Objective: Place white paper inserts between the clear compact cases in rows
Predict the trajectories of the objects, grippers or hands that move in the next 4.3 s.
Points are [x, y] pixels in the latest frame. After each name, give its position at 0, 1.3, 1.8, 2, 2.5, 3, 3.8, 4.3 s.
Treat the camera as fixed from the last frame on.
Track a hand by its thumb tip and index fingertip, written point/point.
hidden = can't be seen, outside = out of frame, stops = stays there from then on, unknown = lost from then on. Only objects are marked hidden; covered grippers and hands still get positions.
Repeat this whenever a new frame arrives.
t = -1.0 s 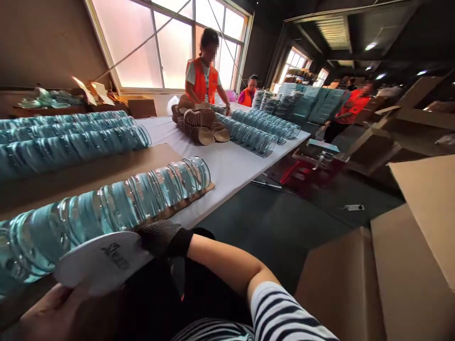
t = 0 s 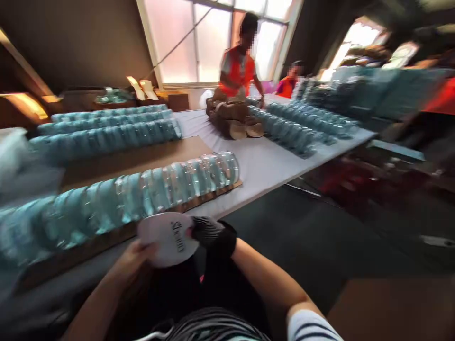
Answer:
stack of white paper inserts: [168, 239] [163, 246] [156, 215] [151, 218] [196, 143] [225, 131] [225, 133] [212, 140]
white paper insert: hidden hidden hidden hidden [275, 168] [236, 166] hidden hidden
right hand: [180, 237]/[182, 238] [179, 235]/[169, 228] [184, 216]/[188, 198] [180, 229]/[183, 210] [275, 178]/[280, 178] [240, 174]/[244, 174] [253, 150]/[253, 147] unknown

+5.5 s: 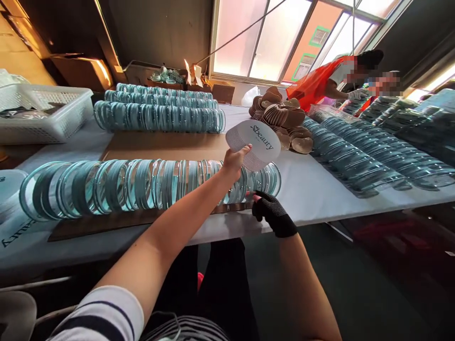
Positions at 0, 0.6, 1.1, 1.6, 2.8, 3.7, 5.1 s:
stack of white paper inserts: [253, 144] [259, 152] [231, 141] [234, 143] [232, 140] [209, 138] [194, 142]
white paper insert: hidden hidden [252, 210] [239, 192] hidden hidden hidden
left hand: [251, 144]/[251, 140] [252, 159]/[251, 155] [229, 138]/[227, 135] [231, 142]/[232, 136] [232, 144]/[230, 142] [204, 136]/[202, 134] [193, 144]/[192, 142]
right hand: [257, 191]/[249, 194] [280, 162]/[295, 147] [264, 217]/[269, 209] [248, 190]/[250, 192] [268, 157]/[276, 146] [225, 194]/[229, 188] [244, 164]/[258, 157]

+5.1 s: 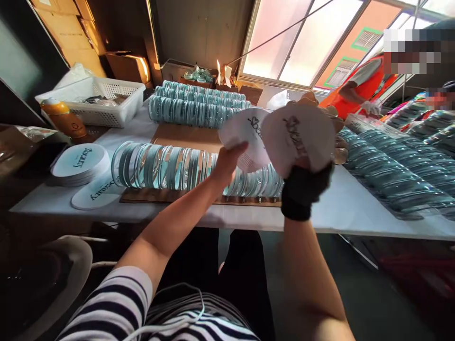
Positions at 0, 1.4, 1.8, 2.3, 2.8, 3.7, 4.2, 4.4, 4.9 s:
stack of white paper inserts: [247, 138] [237, 131] [222, 132] [211, 130] [209, 128] [199, 122] [197, 125] [196, 124] [192, 122]
white paper insert: hidden hidden [273, 136] [218, 182] [211, 175] hidden hidden hidden hidden
white paper insert: hidden hidden hidden hidden hidden [209, 194] [195, 177] [198, 164] hidden
left hand: [247, 140]/[243, 138] [235, 134]/[233, 133] [223, 132]/[221, 128] [210, 127]/[207, 120] [206, 127]/[205, 122] [194, 119]/[193, 112] [193, 122]/[194, 116] [191, 121]/[190, 115] [189, 122]/[188, 114]

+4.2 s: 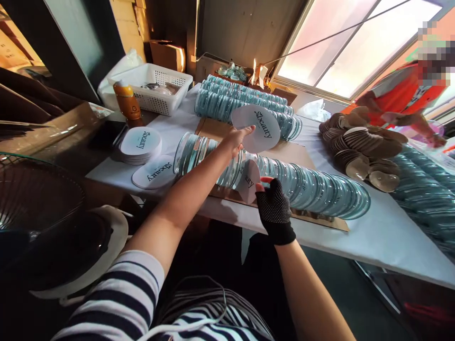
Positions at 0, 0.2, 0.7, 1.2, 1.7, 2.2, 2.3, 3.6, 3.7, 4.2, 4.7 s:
stack of white paper inserts: [256, 128] [254, 127] [252, 124] [245, 119] [234, 121] [233, 121] [231, 118] [223, 119] [222, 119] [226, 122] [238, 123]
white paper insert: [249, 181] [250, 167] hidden hidden hidden hidden hidden hidden hidden hidden hidden
white paper insert: hidden hidden hidden [268, 122] [229, 175] [230, 163] [231, 162] hidden hidden hidden hidden
white paper insert: hidden hidden hidden hidden hidden hidden hidden hidden hidden [250, 128] [263, 183]
left hand: [254, 125]/[253, 119] [252, 124]/[248, 117] [251, 124]/[248, 116] [253, 129]/[252, 125] [232, 120]/[231, 110] [231, 118]/[229, 111] [228, 115]/[225, 108] [222, 108]/[220, 106] [222, 109]/[220, 107] [243, 132]/[237, 127] [237, 121]/[235, 117]
right hand: [257, 181]/[258, 176] [252, 177]/[249, 178] [247, 182]/[239, 180] [275, 141]/[285, 126] [232, 186]/[234, 167] [232, 170]/[231, 171] [230, 171]/[230, 174] unknown

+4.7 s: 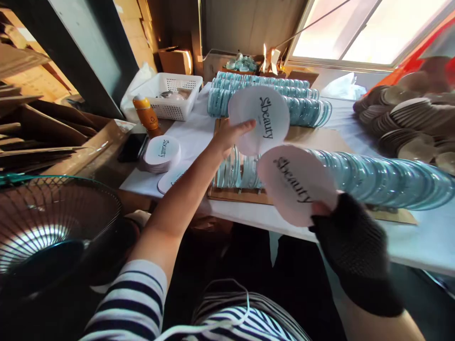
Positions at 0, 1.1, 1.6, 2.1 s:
stack of white paper inserts: [259, 119] [240, 113] [233, 109] hidden
left hand: [258, 117]/[254, 114] [237, 110]/[235, 104] [250, 117]/[248, 114] unknown
right hand: [309, 197]/[312, 191] [245, 182]/[238, 180] [267, 135]/[274, 110] unknown

